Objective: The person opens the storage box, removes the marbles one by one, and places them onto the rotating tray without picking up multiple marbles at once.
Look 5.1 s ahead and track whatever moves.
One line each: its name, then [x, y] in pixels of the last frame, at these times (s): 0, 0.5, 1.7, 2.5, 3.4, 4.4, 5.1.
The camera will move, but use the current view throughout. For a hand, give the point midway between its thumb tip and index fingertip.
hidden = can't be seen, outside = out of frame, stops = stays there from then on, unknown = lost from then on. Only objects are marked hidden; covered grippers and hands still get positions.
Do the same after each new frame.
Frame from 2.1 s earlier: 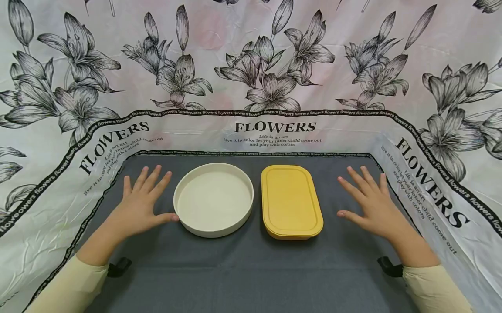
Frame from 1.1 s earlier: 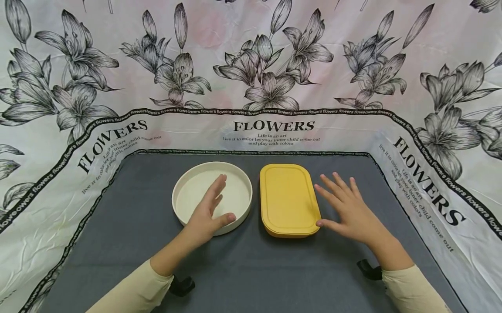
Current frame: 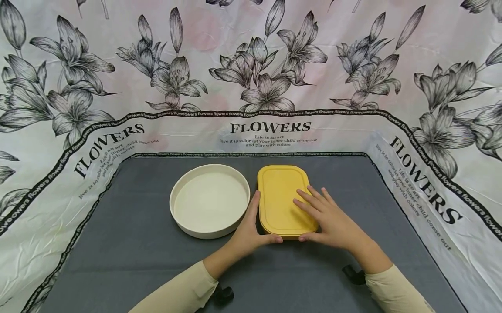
yellow plastic box lid: [286, 200] [286, 200] [286, 199] [289, 192] [305, 173] [359, 187] [356, 201]
right hand: [300, 219] [298, 224] [296, 228] [304, 215] [330, 194] [385, 198] [379, 220]

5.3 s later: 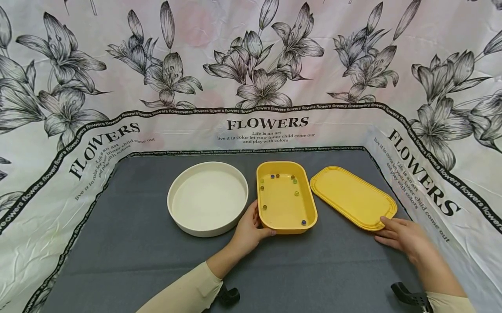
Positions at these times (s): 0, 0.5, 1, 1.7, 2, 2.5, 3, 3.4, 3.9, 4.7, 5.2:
left hand: [272, 212] [272, 213] [272, 213] [264, 211] [256, 205] [231, 200] [209, 200] [187, 197] [177, 197] [179, 204] [179, 208]
right hand: [382, 218] [382, 209] [361, 187] [339, 176] [330, 172] [307, 169] [288, 171] [280, 176] [272, 184] [270, 199] [266, 192]

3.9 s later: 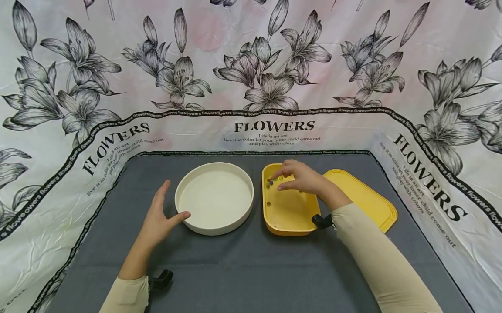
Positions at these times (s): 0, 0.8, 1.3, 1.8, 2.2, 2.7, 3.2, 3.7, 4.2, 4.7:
dark olive glass marble: hidden hidden hidden hidden hidden hidden hidden [264, 170] [247, 165] [227, 164]
left hand: [185, 195] [186, 202] [186, 206] stops
right hand: [278, 185] [276, 200] [272, 193] [273, 187] [272, 187] [273, 191] [272, 186] [270, 171] [253, 165] [236, 165]

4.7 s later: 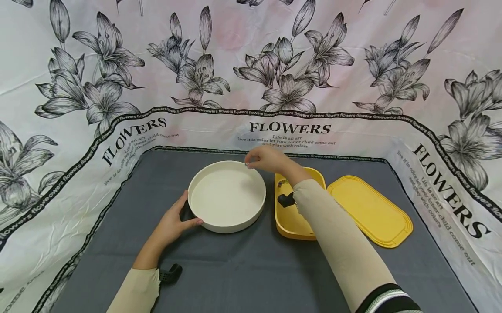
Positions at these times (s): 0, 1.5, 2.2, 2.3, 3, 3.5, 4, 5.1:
dark olive glass marble: [246, 164] [220, 175] [231, 220] stops
right hand: [250, 165] [227, 174] [241, 163] [245, 163] [274, 167] [281, 177] [284, 184] [282, 192]

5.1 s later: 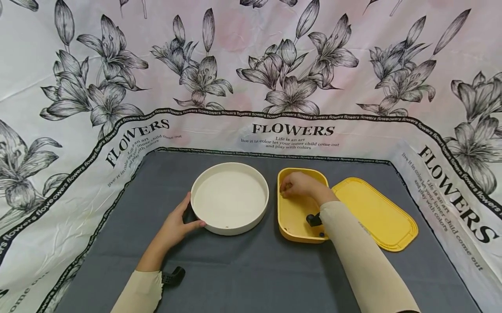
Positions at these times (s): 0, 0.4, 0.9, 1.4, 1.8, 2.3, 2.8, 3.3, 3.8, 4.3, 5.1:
light green glass marble: hidden hidden [285, 175] [277, 171] [270, 166] [255, 162] [244, 164] [236, 166] [234, 171] [226, 222] [226, 222]
right hand: [285, 194] [287, 187] [287, 177] [280, 171] [273, 166] [259, 163] [248, 165] [240, 166] [238, 171] [243, 173] [266, 170]

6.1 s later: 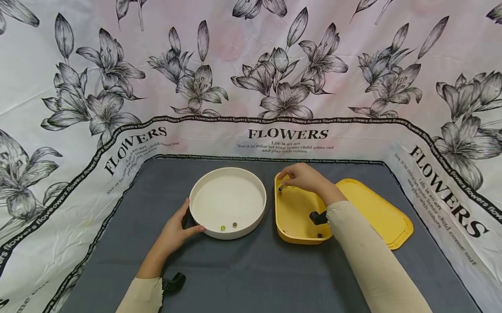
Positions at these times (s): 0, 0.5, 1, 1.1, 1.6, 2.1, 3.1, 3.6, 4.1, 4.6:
amber glass marble: hidden hidden hidden hidden hidden hidden [282, 186] [282, 182] [273, 181] [266, 181]
right hand: [284, 182] [285, 189] [283, 193] [283, 193] [281, 194] [282, 193] [286, 187] [284, 183] [276, 183] [268, 180]

